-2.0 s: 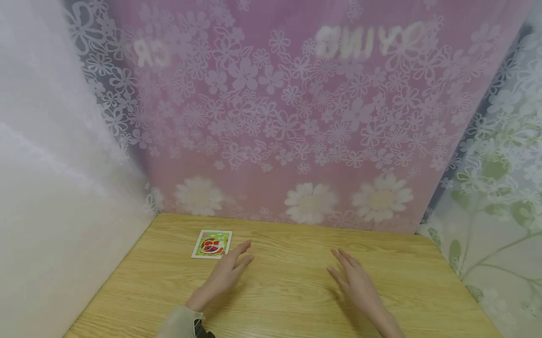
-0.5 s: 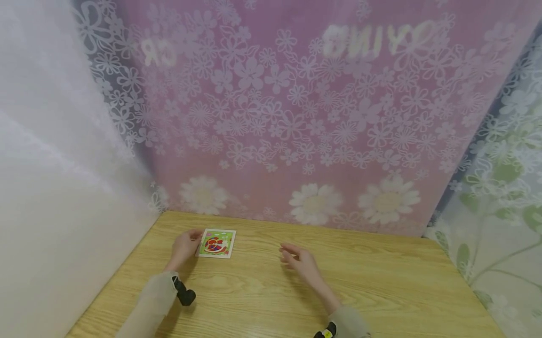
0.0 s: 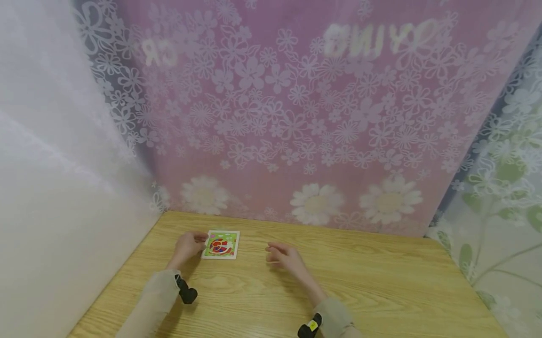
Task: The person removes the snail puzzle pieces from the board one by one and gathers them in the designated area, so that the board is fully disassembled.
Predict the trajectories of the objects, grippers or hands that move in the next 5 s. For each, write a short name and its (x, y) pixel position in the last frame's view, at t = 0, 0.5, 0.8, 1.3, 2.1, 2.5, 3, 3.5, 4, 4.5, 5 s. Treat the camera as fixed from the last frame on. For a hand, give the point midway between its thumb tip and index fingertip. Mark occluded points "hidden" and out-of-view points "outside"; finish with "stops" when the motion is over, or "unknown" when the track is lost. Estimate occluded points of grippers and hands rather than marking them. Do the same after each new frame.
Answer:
snail puzzle board: (221, 244) (225, 247) (227, 249) (227, 250) (235, 254) (241, 256) (247, 257) (251, 259) (256, 261) (262, 264) (268, 267)
left hand: (213, 241) (216, 243) (218, 244) (218, 242) (226, 245) (232, 246) (238, 247) (243, 250) (247, 252) (253, 254) (258, 256)
right hand: (276, 245) (263, 249) (257, 248) (254, 249) (262, 254) (269, 254) (275, 254) (280, 256) (285, 257) (292, 260) (298, 263)

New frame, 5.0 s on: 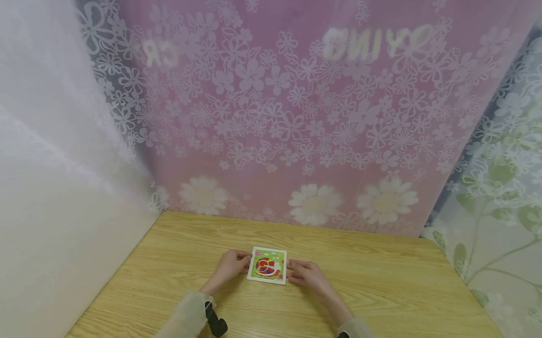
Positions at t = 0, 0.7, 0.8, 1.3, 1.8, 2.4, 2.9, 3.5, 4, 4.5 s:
snail puzzle board: (268, 266) (276, 269) (276, 270) (283, 274) (290, 278) (297, 283) (297, 287) stops
left hand: (257, 256) (265, 259) (266, 260) (272, 265) (278, 268) (283, 274) (284, 278) (284, 279) (283, 275) (292, 268)
right hand: (296, 262) (305, 266) (306, 267) (313, 270) (320, 275) (327, 281) (328, 285) (328, 286) (330, 285) (332, 275)

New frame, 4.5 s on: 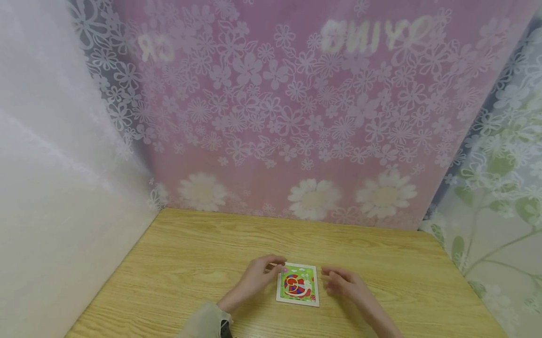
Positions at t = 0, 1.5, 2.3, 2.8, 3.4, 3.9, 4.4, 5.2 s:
green and white puzzle piece: (310, 272) (310, 272) (309, 272) (309, 273) (309, 272) (313, 267) (327, 266) (372, 266)
left hand: (291, 263) (310, 297) stops
right hand: (331, 269) (319, 263) (316, 263) (315, 266) (315, 268) (319, 261) (333, 259) (377, 259)

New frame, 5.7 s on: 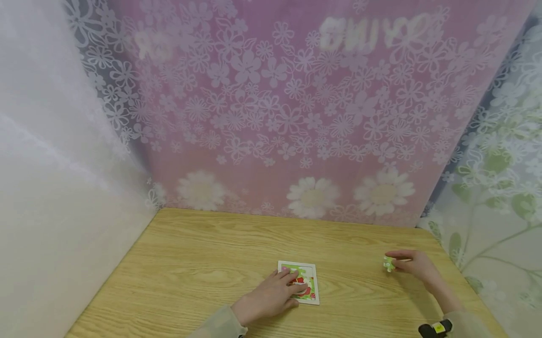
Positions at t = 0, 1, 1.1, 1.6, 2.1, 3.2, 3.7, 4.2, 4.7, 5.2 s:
right hand: (394, 258) (389, 259) (389, 259) (388, 252) (380, 247) (342, 248) (323, 255) (312, 265) (309, 265) (306, 266)

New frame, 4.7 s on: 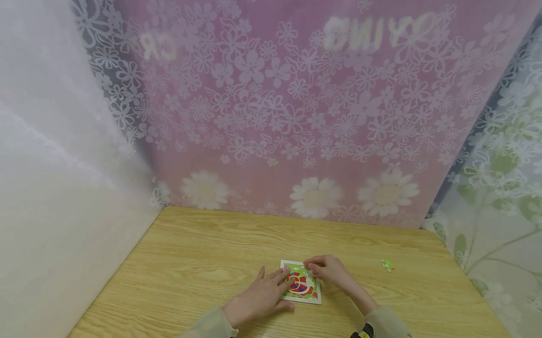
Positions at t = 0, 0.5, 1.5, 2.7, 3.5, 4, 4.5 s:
green puzzle piece with red tab: (300, 270) (298, 271) (297, 268) (305, 260) (339, 252) (363, 251) (366, 259)
right hand: (312, 265) (308, 266) (307, 266) (313, 255) (347, 248) (371, 248) (374, 256)

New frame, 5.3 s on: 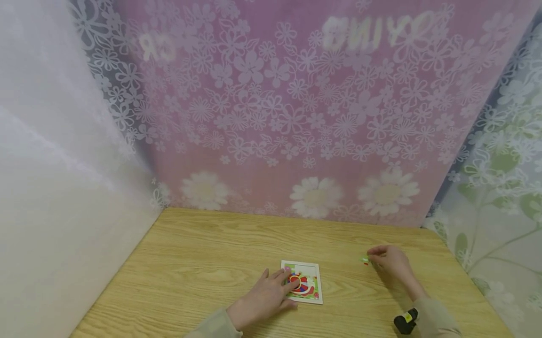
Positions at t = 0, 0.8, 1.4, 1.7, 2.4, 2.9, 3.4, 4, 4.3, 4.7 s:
right hand: (373, 254) (358, 247) (330, 247) (318, 249) (301, 262) (297, 266) (298, 262) (295, 261) (294, 263) (295, 258)

